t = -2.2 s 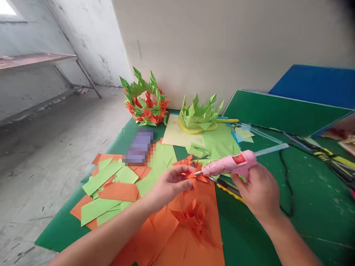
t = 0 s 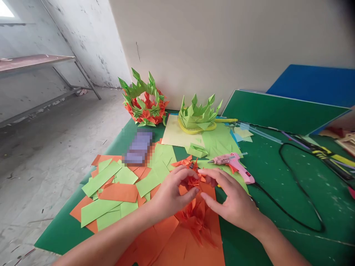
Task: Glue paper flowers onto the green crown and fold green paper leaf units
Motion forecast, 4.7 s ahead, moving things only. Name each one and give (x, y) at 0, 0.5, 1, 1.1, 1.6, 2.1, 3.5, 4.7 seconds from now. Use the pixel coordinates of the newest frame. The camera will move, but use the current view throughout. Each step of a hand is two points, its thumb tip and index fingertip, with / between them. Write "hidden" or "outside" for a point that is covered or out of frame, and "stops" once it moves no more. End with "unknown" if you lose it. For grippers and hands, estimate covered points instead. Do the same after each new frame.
green paper crown: (198, 116) (198, 116) (198, 116) (198, 116) (198, 116) (201, 112) (192, 144) (167, 133)
orange paper flower: (194, 182) (197, 182) (198, 184) (198, 183) (203, 185) (203, 188) (191, 181) (184, 227)
left hand: (198, 188)/(199, 182) (200, 186)/(198, 184) (205, 192)/(200, 185) (203, 191)/(199, 183) (200, 187)/(199, 166) (188, 126)/(188, 115) (180, 159)/(174, 144) (147, 138)/(157, 130)
right hand: (204, 193)/(199, 174) (205, 186)/(202, 185) (209, 185)/(205, 186) (209, 186)/(205, 185) (216, 183)/(212, 187) (217, 188)/(212, 190) (195, 170)/(192, 172) (190, 210)/(185, 215)

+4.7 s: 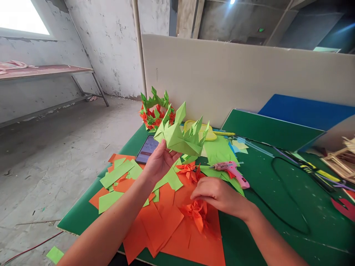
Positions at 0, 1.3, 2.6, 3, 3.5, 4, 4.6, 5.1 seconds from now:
pink hot glue gun: (231, 169) (230, 168) (229, 170) (238, 162) (236, 159) (224, 152) stops
green paper crown: (182, 136) (188, 149) (191, 156) (188, 157) (188, 158) (187, 158) stops
orange paper flower: (193, 208) (193, 220) stops
left hand: (165, 139)/(172, 134) (174, 150)/(184, 147) (185, 166)/(183, 166) (188, 170)/(176, 172) (187, 172)/(182, 172) (186, 167)/(186, 167) (186, 167)/(187, 166) (184, 164)/(183, 167)
right hand: (197, 198)/(192, 203) (233, 169)/(236, 169) (236, 173)/(240, 172) (242, 168)/(241, 169) (228, 169)/(241, 170) (227, 158)/(232, 148) (227, 156)/(229, 145) (227, 158)/(229, 149)

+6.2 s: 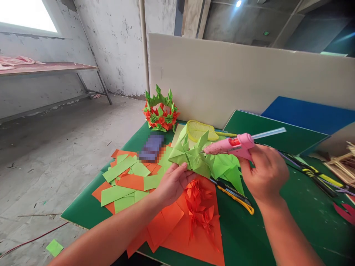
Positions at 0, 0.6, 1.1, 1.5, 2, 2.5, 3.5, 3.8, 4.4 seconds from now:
pink hot glue gun: (234, 146) (237, 158) (251, 159) (247, 165) (230, 179) stops
green paper crown: (190, 154) (190, 153) (189, 152) (189, 151) (187, 150) (187, 151) (188, 152) (185, 146) (183, 147)
orange paper flower: (197, 192) (197, 192) (197, 192) (197, 192) (197, 192) (198, 193) (208, 179) (193, 158) (188, 162)
left hand: (188, 163)/(188, 164) (187, 162)/(187, 163) (187, 161)/(186, 164) (185, 159)/(182, 166) (184, 158)/(177, 167) (184, 159)/(179, 167) (186, 161)/(184, 167) (182, 158)/(186, 162) (190, 165)/(187, 160)
right hand: (240, 152)/(242, 143) (232, 167)/(241, 163) (240, 166)/(250, 169) (245, 176)/(247, 172) (236, 184)/(235, 174) (206, 196)/(201, 192) (217, 179)/(210, 180) (200, 156)/(194, 160) (195, 158)/(194, 163)

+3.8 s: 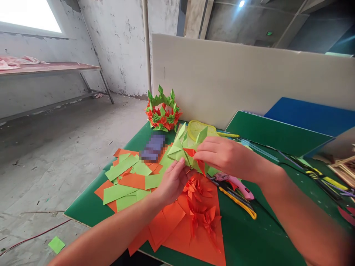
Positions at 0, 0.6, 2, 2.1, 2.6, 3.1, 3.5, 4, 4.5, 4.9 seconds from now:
green paper crown: (187, 146) (186, 147) (190, 150) (190, 149) (192, 153) stops
orange paper flower: (196, 158) (192, 162) (190, 164) (190, 164) (191, 164) (190, 163) stops
left hand: (185, 158)/(189, 162) (193, 165)/(190, 160) (193, 165)/(185, 168) (193, 165)/(184, 169) (194, 166)/(189, 168) (192, 164)/(183, 167) (192, 163)/(185, 166) (193, 164)/(187, 166) (192, 164)/(179, 170) (191, 164)/(185, 169)
right hand: (203, 156)/(197, 160) (198, 158)/(197, 163) (194, 162)/(194, 166) (195, 163)/(194, 167) (199, 158)/(197, 159) (195, 157)/(197, 160) (195, 158)/(195, 160) (194, 160)/(193, 164) (195, 157)/(192, 161) (192, 158)/(192, 163)

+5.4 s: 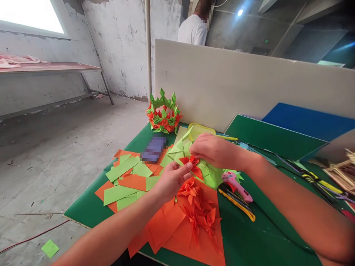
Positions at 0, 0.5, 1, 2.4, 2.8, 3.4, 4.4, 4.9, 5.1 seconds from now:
pink hot glue gun: (233, 182) (233, 182) (233, 182) (254, 166) (262, 162) (220, 155) (223, 158) (229, 155) (223, 154)
orange paper flower: (191, 163) (184, 157) (175, 153) (171, 153) (172, 153) (174, 153) stops
left hand: (192, 164)/(182, 169) (185, 155)/(187, 159) (192, 162)/(188, 164) (194, 165)/(183, 166) (194, 165)/(183, 167) (198, 171)/(195, 168) stops
right hand: (195, 153)/(196, 159) (238, 165)/(237, 156) (242, 180)/(241, 183) (258, 177)/(253, 174) (253, 172)/(262, 179) (223, 162)/(227, 156) (230, 165)/(230, 157) (234, 162)/(234, 154) (230, 162)/(230, 152)

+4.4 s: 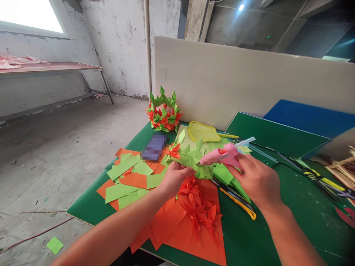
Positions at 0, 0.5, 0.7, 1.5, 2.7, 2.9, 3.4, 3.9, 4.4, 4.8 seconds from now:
pink hot glue gun: (222, 155) (228, 152) (222, 152) (231, 154) (235, 176) (232, 177) stops
green paper crown: (190, 157) (191, 158) (192, 157) (191, 158) (191, 153) (190, 154) (189, 153) (189, 153) (190, 149) (188, 150)
orange paper flower: (190, 189) (190, 189) (190, 189) (190, 189) (190, 189) (190, 189) (187, 189) (197, 194) (194, 159) (191, 161)
left hand: (198, 170)/(196, 167) (197, 171)/(194, 169) (198, 170)/(196, 167) (197, 171)/(193, 171) (192, 164)/(186, 167) (192, 165)/(188, 164) (192, 165)/(189, 165) (193, 165)/(190, 165) (194, 167)/(192, 161) (194, 164)/(194, 157)
right hand: (230, 162)/(230, 154) (234, 159)/(234, 152) (230, 160)/(230, 150) (234, 162)/(237, 155) (241, 179)/(243, 180) (236, 181)/(237, 180) (194, 187)/(194, 188) (207, 188)/(204, 194) (203, 154)/(199, 159) (198, 156)/(196, 160)

